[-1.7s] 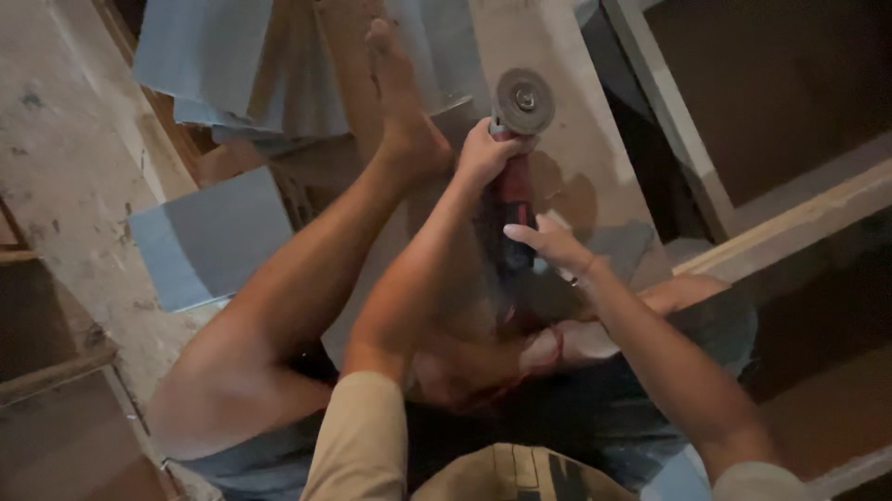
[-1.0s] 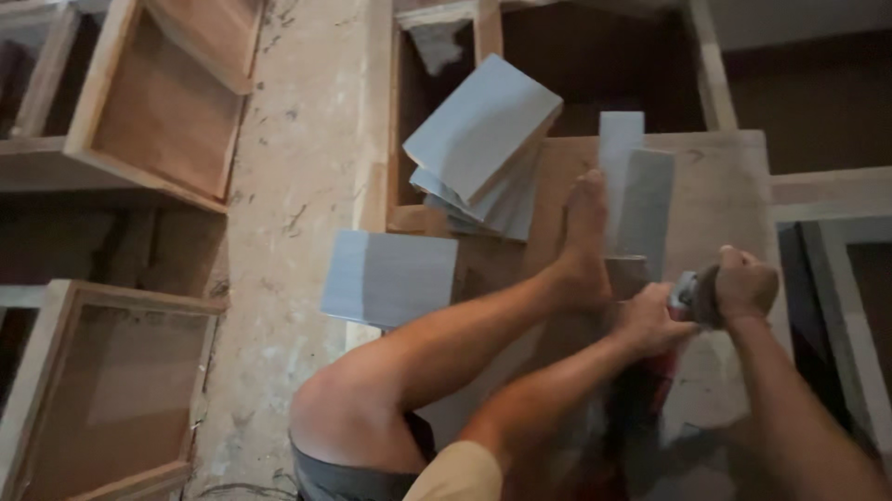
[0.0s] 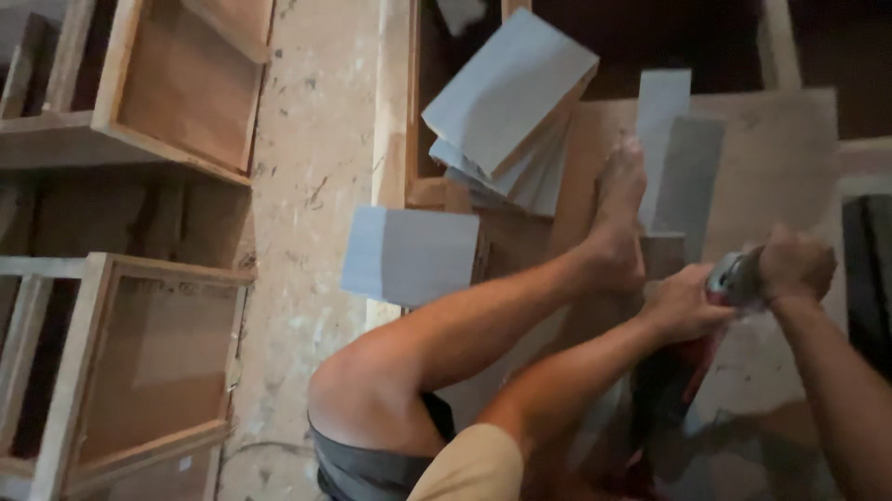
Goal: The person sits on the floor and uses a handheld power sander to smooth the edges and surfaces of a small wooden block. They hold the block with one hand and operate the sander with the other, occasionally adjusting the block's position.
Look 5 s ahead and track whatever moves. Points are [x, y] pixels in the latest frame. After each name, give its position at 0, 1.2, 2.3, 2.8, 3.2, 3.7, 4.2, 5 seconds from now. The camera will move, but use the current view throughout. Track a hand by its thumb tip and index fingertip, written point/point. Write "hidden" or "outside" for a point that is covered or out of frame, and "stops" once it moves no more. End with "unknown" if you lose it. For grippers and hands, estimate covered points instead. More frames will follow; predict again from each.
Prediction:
red and black angle grinder: [694, 345] [699, 344] [712, 341] [707, 342] [702, 346] [714, 329] [710, 335] [722, 330]
dark round sanding disc: [750, 277] [757, 284] [759, 270] [772, 267] [744, 281] [778, 260] stops
left hand: [733, 313]/[721, 280] [735, 314]/[727, 269] [752, 314]/[740, 287] [748, 312]/[742, 281] [743, 317]/[732, 288] [748, 302]/[746, 275] [752, 304]/[746, 278] [641, 264]/[637, 253]
right hand: [779, 230]/[769, 249] [732, 253]/[740, 247] [758, 262]/[762, 251] [761, 265]/[790, 279] [751, 287]/[726, 257] [834, 270]/[845, 268] [798, 278]/[776, 263] [777, 273]/[812, 269]

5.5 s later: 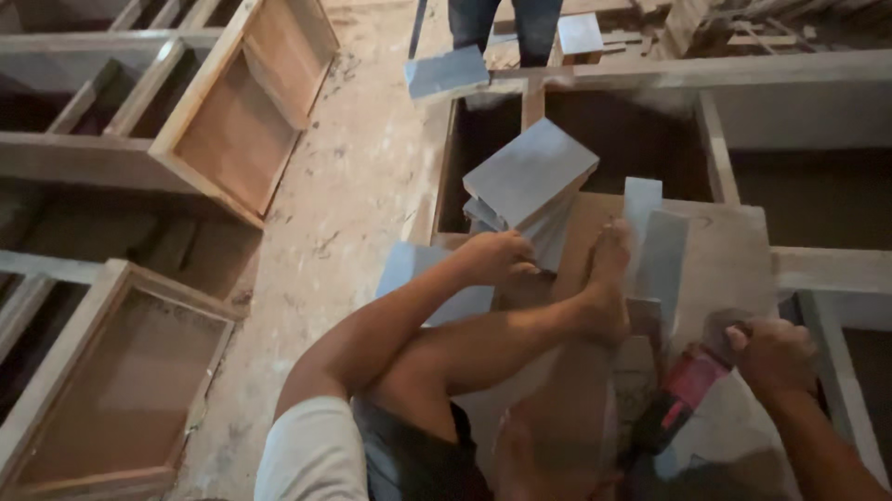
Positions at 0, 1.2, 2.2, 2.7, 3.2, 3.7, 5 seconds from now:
left hand: [532, 277]/[527, 266] [528, 301]/[518, 286] [522, 306]/[514, 296] [522, 304]/[514, 290] [522, 304]/[515, 289] [518, 305]/[512, 296] [378, 126]/[337, 71]
right hand: [732, 336]/[751, 332] [737, 339]/[748, 337] [739, 347]/[748, 342] [699, 354]/[762, 316] [721, 351]/[754, 330] [738, 346]/[739, 343] [728, 341]/[747, 322]

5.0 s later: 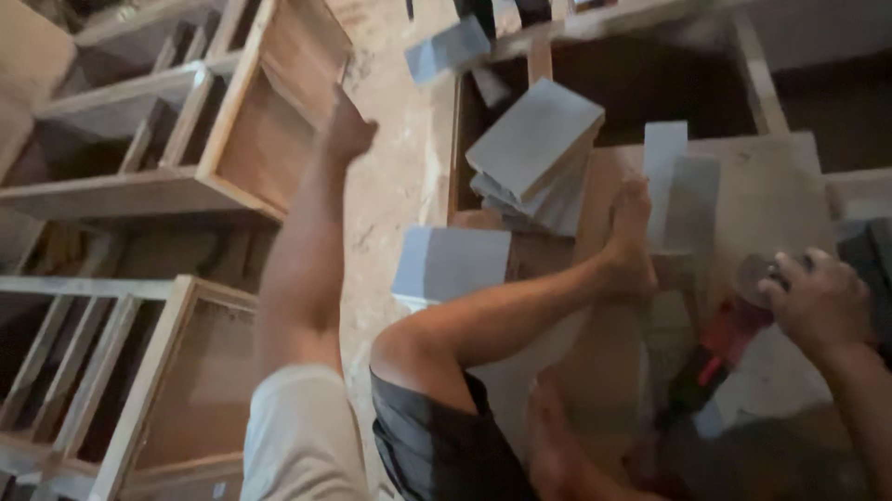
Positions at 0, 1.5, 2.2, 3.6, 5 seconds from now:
dark round sanding disc: [760, 280] [864, 314] [644, 347] [613, 348] [655, 345]
left hand: [377, 120]/[330, 74] [559, 276]/[553, 239] [607, 265]/[618, 275] [611, 309]/[626, 333] [677, 220]/[675, 211]
right hand: [767, 287]/[787, 264] outside/[842, 293] [617, 372]/[668, 331] [589, 378]/[634, 330] [635, 381]/[712, 319]

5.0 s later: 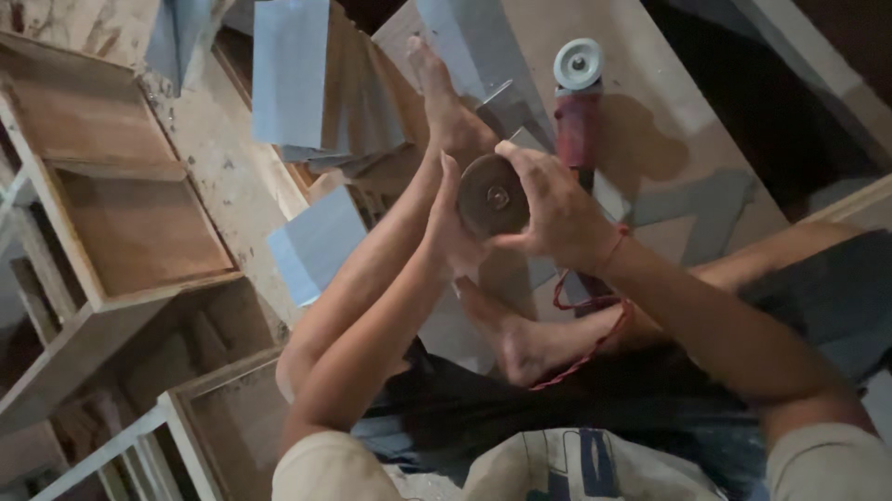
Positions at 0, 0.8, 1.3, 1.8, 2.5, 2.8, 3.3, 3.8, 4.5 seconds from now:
dark round sanding disc: [495, 198] [503, 211] [522, 197] [529, 199] [554, 169] [516, 185] [515, 185] [519, 191] [512, 176]
light brown sanding disc: hidden hidden [511, 200] [514, 200] [495, 190] [475, 185] [474, 189] [484, 188] [472, 183]
left hand: [433, 66]/[445, 49] [475, 76]/[420, 32] [483, 191]/[519, 154] [467, 151]/[505, 121] [466, 180]/[509, 170] [485, 187]/[508, 177] [482, 193]/[504, 184] [496, 191]/[513, 196] [479, 177]/[493, 172]
right hand: [494, 244]/[504, 147] [496, 253]/[510, 163] [507, 228]/[537, 154] [509, 239]/[538, 159] [536, 223]/[563, 126] [506, 227]/[521, 146] [502, 199]/[519, 147] [534, 167]/[536, 147] [557, 148]/[543, 162]

